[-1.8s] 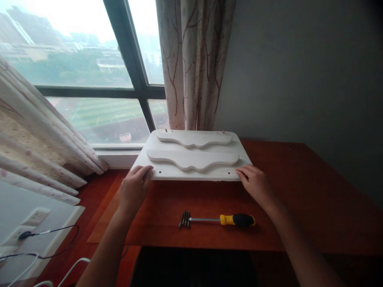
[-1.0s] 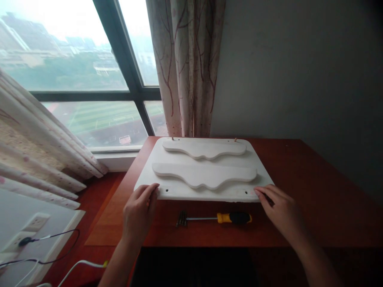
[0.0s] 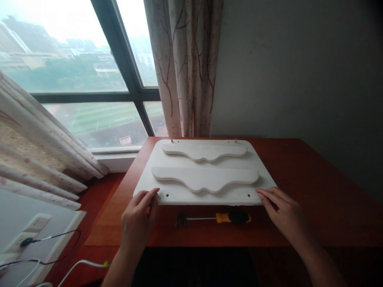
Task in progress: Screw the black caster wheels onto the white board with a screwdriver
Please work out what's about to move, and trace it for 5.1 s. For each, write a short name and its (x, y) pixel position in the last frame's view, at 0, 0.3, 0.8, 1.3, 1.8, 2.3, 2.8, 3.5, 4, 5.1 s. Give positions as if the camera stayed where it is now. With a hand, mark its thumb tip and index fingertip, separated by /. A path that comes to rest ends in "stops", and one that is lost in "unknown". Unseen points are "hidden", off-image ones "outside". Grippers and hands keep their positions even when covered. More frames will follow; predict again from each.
white wavy-edged rail: (205, 151) (205, 151) (205, 151) (205, 151) (204, 151) (203, 147) (204, 138) (204, 131) (204, 132) (204, 135)
left hand: (156, 196)/(159, 190) (158, 196)/(161, 189) (155, 192)/(157, 187) (160, 174)/(160, 166) (165, 152)/(165, 146) (169, 150)/(170, 144) (171, 139)/(172, 135) (175, 130)/(172, 131) (175, 133)/(173, 133) (173, 137)/(173, 134)
right hand: (260, 196)/(255, 192) (261, 196)/(254, 192) (261, 193)/(257, 186) (251, 180)/(249, 171) (243, 155)/(241, 148) (242, 151)/(238, 143) (240, 140)/(237, 137) (236, 131)/(235, 132) (236, 131)/(236, 132) (240, 135)/(238, 133)

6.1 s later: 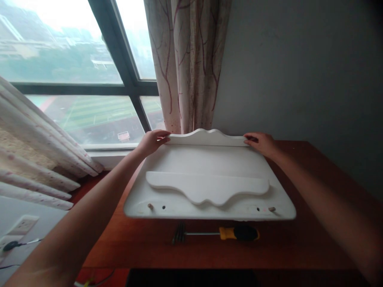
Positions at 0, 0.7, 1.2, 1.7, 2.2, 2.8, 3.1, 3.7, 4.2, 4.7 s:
white wavy-edged rail: (208, 187) (208, 187) (208, 187) (209, 186) (209, 179) (207, 170) (209, 175) (212, 191) (212, 197) (212, 204)
left hand: (172, 139)/(171, 136) (170, 140)/(170, 135) (161, 145)/(164, 143) (158, 187)/(160, 176) (157, 180)/(159, 169) (159, 171)/(160, 165) (156, 174)/(158, 168) (155, 191)/(157, 190) (151, 200)/(153, 189) (148, 210)/(149, 199)
right hand: (245, 142)/(242, 138) (244, 142)/(240, 139) (248, 153)/(244, 145) (259, 192)/(255, 181) (261, 183)/(254, 175) (260, 175)/(252, 170) (264, 177)/(258, 174) (270, 190)/(263, 188) (278, 199)/(270, 192) (282, 211)/(272, 201)

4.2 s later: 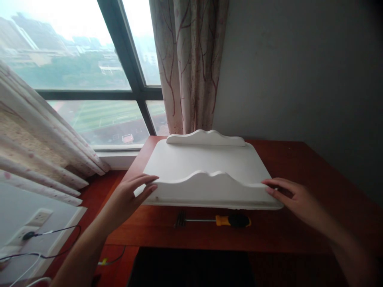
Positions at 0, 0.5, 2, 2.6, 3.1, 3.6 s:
left hand: (157, 187)/(158, 180) (155, 195)/(155, 188) (153, 197)/(156, 186) (177, 229)/(184, 223) (132, 182)/(132, 179) (155, 166)/(156, 165)
right hand: (266, 189)/(261, 185) (269, 200)/(262, 192) (268, 205)/(265, 189) (247, 230)/(238, 219) (286, 192)/(282, 189) (258, 170)/(256, 171)

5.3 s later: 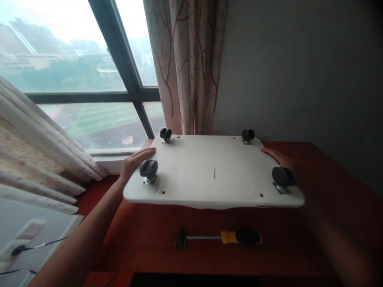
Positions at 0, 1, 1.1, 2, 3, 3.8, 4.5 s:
yellow and black screwdriver: (229, 237) (229, 237) (229, 237) (229, 237) (274, 248) (285, 262) (282, 271)
dark metal screw: hidden hidden hidden hidden hidden (216, 246) (208, 243)
left hand: (149, 158)/(155, 152) (124, 196)/(119, 187) (123, 210)/(118, 205) (180, 245)/(186, 233) (217, 236)/(221, 232) (210, 240)/(218, 244) (206, 244)/(212, 243)
right hand: (269, 162)/(261, 151) (322, 206)/(314, 197) (303, 242)/(291, 232) (248, 246)/(238, 232) (290, 262)/(280, 243) (306, 278)/(293, 258) outside/(289, 265)

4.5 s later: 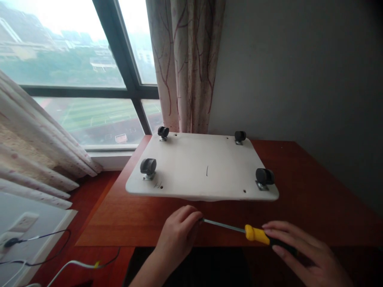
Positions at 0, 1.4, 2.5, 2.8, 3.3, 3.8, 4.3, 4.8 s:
yellow and black screwdriver: (257, 234) (283, 175) (276, 176) (276, 176) (274, 176) (273, 178) (272, 179) (269, 178)
dark metal screw: (200, 220) (241, 191) (247, 193) stops
left hand: (199, 221)/(204, 220) (245, 192)/(250, 185) (174, 210)/(179, 195) (173, 210)/(179, 195) (172, 212)/(179, 196) stops
right hand: (275, 248)/(264, 233) (265, 158)/(261, 146) (275, 157)/(272, 147) (276, 156)/(269, 142) (271, 158)/(270, 144) (271, 161)/(273, 146) (273, 163)/(270, 140) (275, 164)/(268, 141)

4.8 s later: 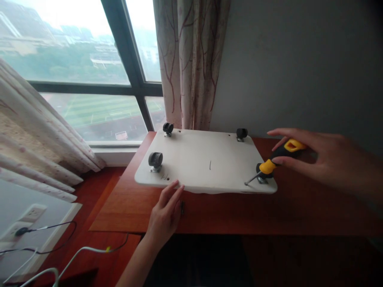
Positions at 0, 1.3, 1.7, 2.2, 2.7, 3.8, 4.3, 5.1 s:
yellow and black screwdriver: (268, 166) hidden (272, 209) (262, 207) (259, 206) (266, 139) (242, 109) (239, 114)
dark metal screw: hidden hidden hidden hidden (201, 218) (228, 162) (230, 134) (230, 134)
left hand: (176, 203)/(184, 187) (177, 213)/(183, 208) (184, 212)/(189, 210) (197, 207)/(198, 207) (205, 221)/(208, 219) (231, 163)/(232, 163) (230, 131)/(231, 131) (221, 138)/(221, 136)

